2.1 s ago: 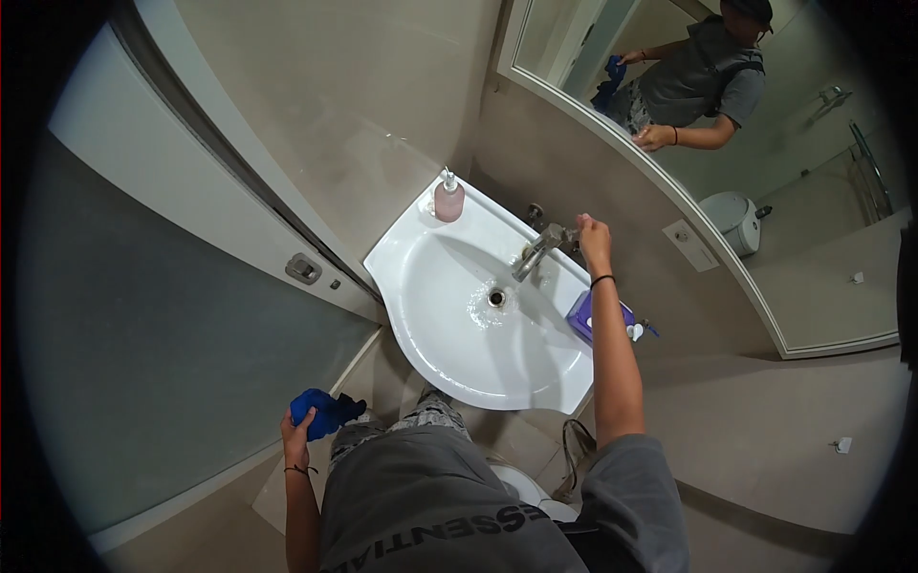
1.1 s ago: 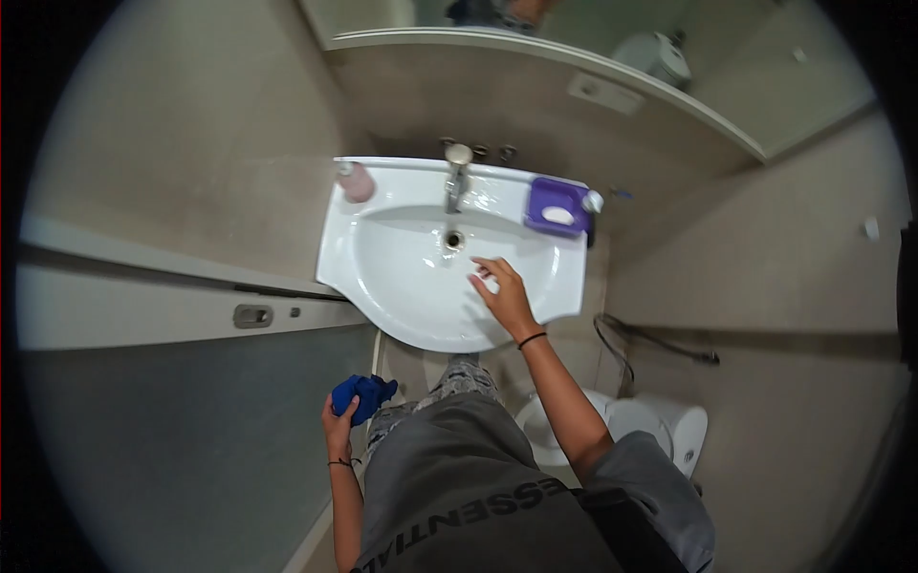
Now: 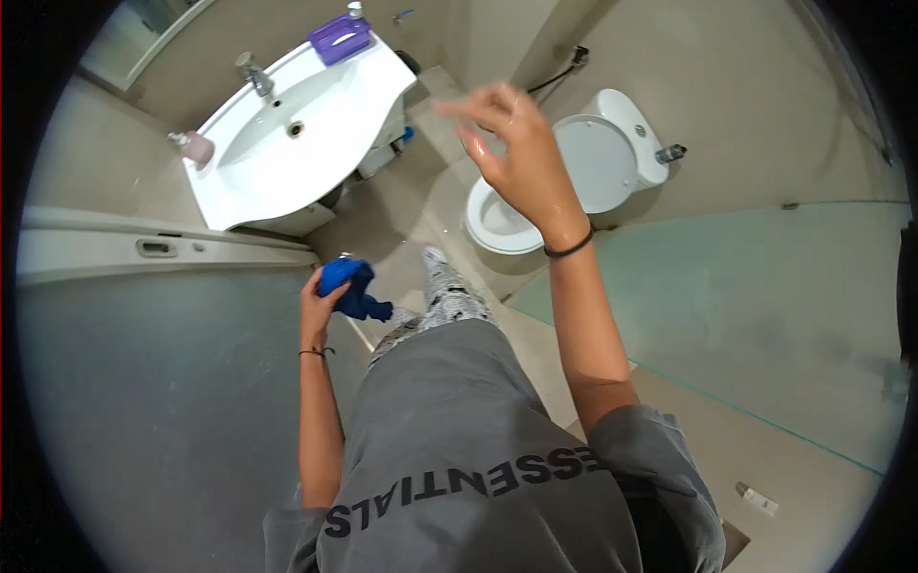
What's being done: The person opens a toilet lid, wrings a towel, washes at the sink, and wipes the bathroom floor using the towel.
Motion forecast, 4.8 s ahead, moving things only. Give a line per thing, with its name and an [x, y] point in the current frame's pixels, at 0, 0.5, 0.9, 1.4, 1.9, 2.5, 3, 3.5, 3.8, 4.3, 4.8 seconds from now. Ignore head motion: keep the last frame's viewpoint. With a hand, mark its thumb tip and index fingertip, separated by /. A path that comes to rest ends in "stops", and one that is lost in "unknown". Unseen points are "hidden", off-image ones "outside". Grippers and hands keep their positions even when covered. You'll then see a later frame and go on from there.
blue towel: [350, 285] [412, 269] [484, 222] [497, 165] [407, 192] [376, 243] [385, 258] [422, 257] [396, 223] [396, 274] [380, 206]
left hand: [350, 284]/[339, 267] [383, 284]/[372, 260] [434, 241]/[420, 235] [442, 206]/[417, 160] [358, 212]/[326, 199] [319, 237]/[310, 210] [329, 276]/[329, 255] [403, 265]/[408, 243] [347, 243]/[323, 228] [339, 291]/[317, 253] [315, 272]/[290, 279]
right hand: [465, 154]/[439, 125] [430, 285]/[435, 254] [514, 244]/[516, 216] [565, 145]/[559, 121] [480, 153]/[452, 121] [439, 270]/[458, 238] [430, 254]/[440, 230] [437, 231]/[427, 173] [484, 250]/[503, 209] [441, 220]/[415, 198] [488, 99]/[473, 75]

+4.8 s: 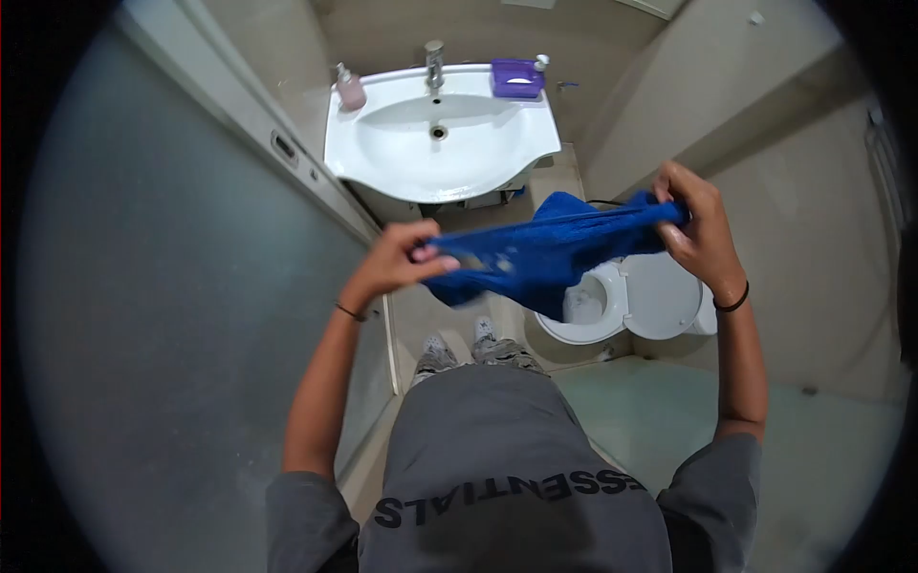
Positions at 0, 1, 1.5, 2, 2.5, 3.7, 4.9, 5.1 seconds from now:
blue towel: [552, 251] [437, 269] [400, 233] [426, 282] [428, 282] [496, 269] [468, 304] [466, 308]
left hand: [452, 267]/[426, 259] [343, 297]/[324, 291] [360, 283]/[351, 281] [409, 371]/[407, 367] [422, 335]/[414, 318] [488, 308]/[496, 288] [485, 291]/[490, 282] [484, 301]/[490, 290]
right hand: [663, 222]/[666, 202] [548, 224]/[542, 223] [506, 206]/[506, 196] [476, 267]/[463, 260] [448, 283]/[438, 270] [517, 278]/[516, 264] [516, 351]/[525, 350] [515, 336]/[522, 333]

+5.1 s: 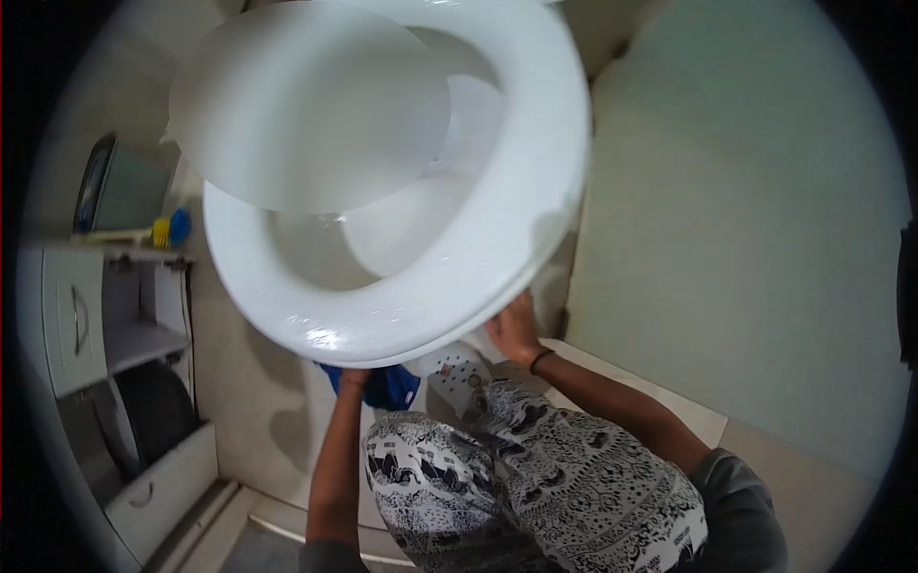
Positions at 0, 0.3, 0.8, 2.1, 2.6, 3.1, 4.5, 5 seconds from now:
blue towel: [384, 385] [407, 358] [448, 323] [569, 379] [552, 366] [473, 313] [144, 64] hidden
left hand: [385, 346]/[373, 321] [419, 321]/[422, 314] [363, 324]/[364, 320] [375, 373]/[373, 368] [355, 415]/[355, 406] [415, 382]/[389, 356] [190, 147]/[140, 161] [145, 29]/[134, 29]
right hand: [487, 320]/[487, 302] [422, 354]/[396, 314] [480, 323]/[475, 312] [589, 411]/[586, 387] [558, 390]/[563, 349] [462, 301]/[471, 272] unknown

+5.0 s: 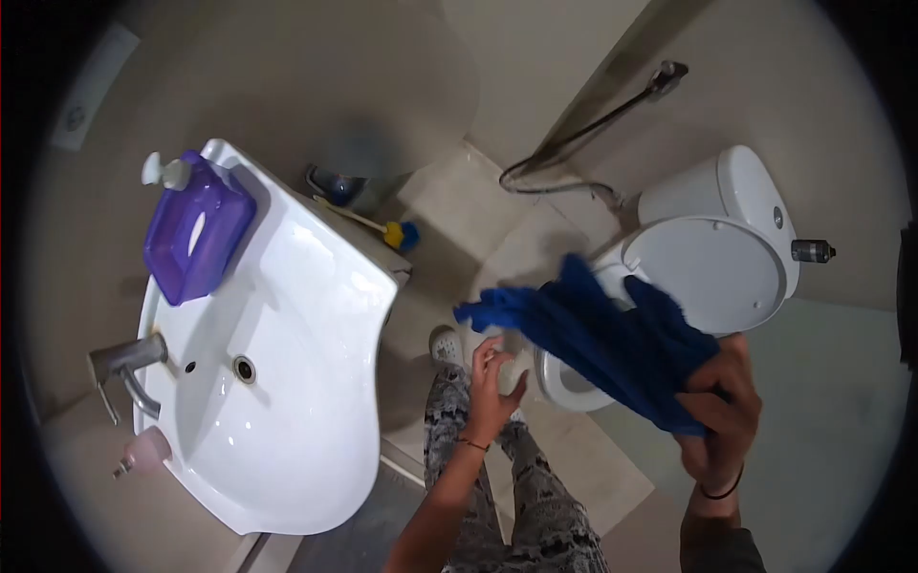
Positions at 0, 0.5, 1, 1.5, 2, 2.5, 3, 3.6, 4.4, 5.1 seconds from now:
blue towel: [610, 344] [582, 302] [616, 230] [538, 181] [433, 140] [434, 175] [438, 174] [456, 182] [496, 209] [500, 223]
left hand: [523, 372]/[515, 359] [520, 338]/[526, 304] [499, 295]/[498, 271] [447, 207]/[438, 208] [404, 148]/[395, 133] [427, 227]/[422, 203] [436, 217]/[438, 203] [456, 230]/[450, 188] [492, 236]/[497, 197] [482, 245]/[484, 199]
right hand: [650, 425]/[667, 406] [643, 353]/[638, 324] [675, 210]/[678, 195] [599, 157]/[601, 164] [469, 122]/[470, 115] [461, 202]/[454, 195] [471, 192]/[460, 183] [492, 192]/[495, 183] [503, 219]/[508, 198] [594, 291]/[590, 270]

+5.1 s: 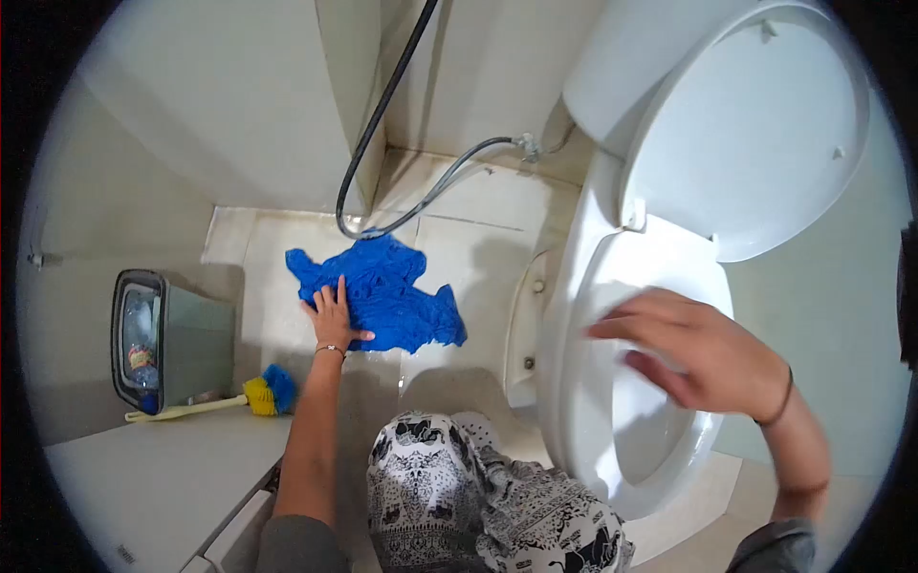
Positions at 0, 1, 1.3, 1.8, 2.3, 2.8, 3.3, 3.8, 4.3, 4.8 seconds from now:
blue towel: [379, 297] [428, 263] [450, 242] [509, 232] [370, 242] [323, 328] [414, 334] [492, 218] [461, 262] [471, 252]
left hand: [372, 342]/[337, 277] [446, 304]/[412, 239] [455, 272]/[451, 218] [497, 238]/[499, 211] [356, 232]/[354, 222] [347, 340]/[309, 318] [442, 365]/[414, 339] [504, 242]/[500, 219] [421, 245]/[415, 235] [486, 271]/[469, 230]
right hand: [632, 361]/[602, 326] [703, 420]/[717, 408] [699, 419]/[714, 409] [701, 414]/[715, 405] [706, 419]/[712, 411] stops

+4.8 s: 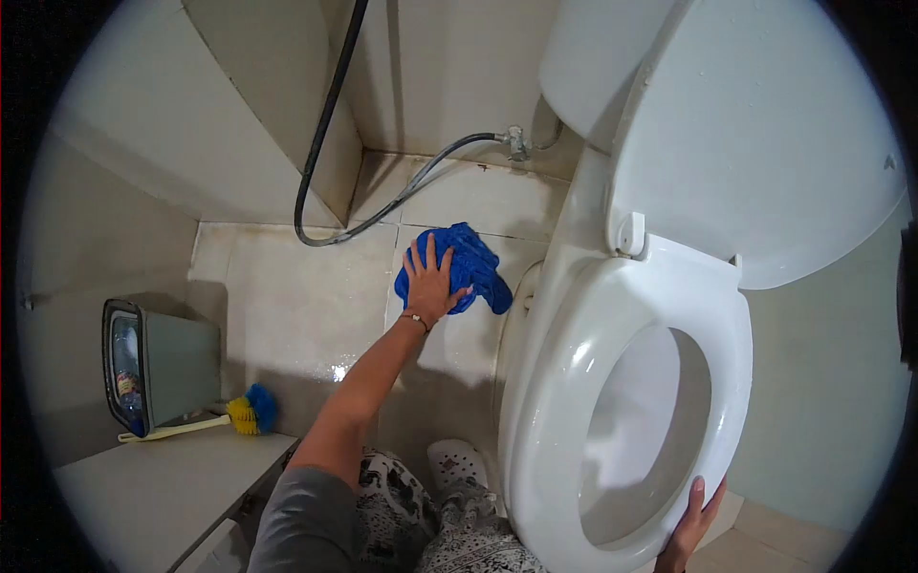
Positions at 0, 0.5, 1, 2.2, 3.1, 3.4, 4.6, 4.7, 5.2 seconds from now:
blue towel: [453, 269] [465, 277] [420, 387] hidden hidden hidden hidden hidden hidden
left hand: [471, 290]/[451, 245] [460, 277]/[448, 258] [418, 368]/[417, 365] unknown
right hand: [703, 479]/[719, 466] [700, 482]/[719, 463] [690, 477]/[720, 452] outside unknown

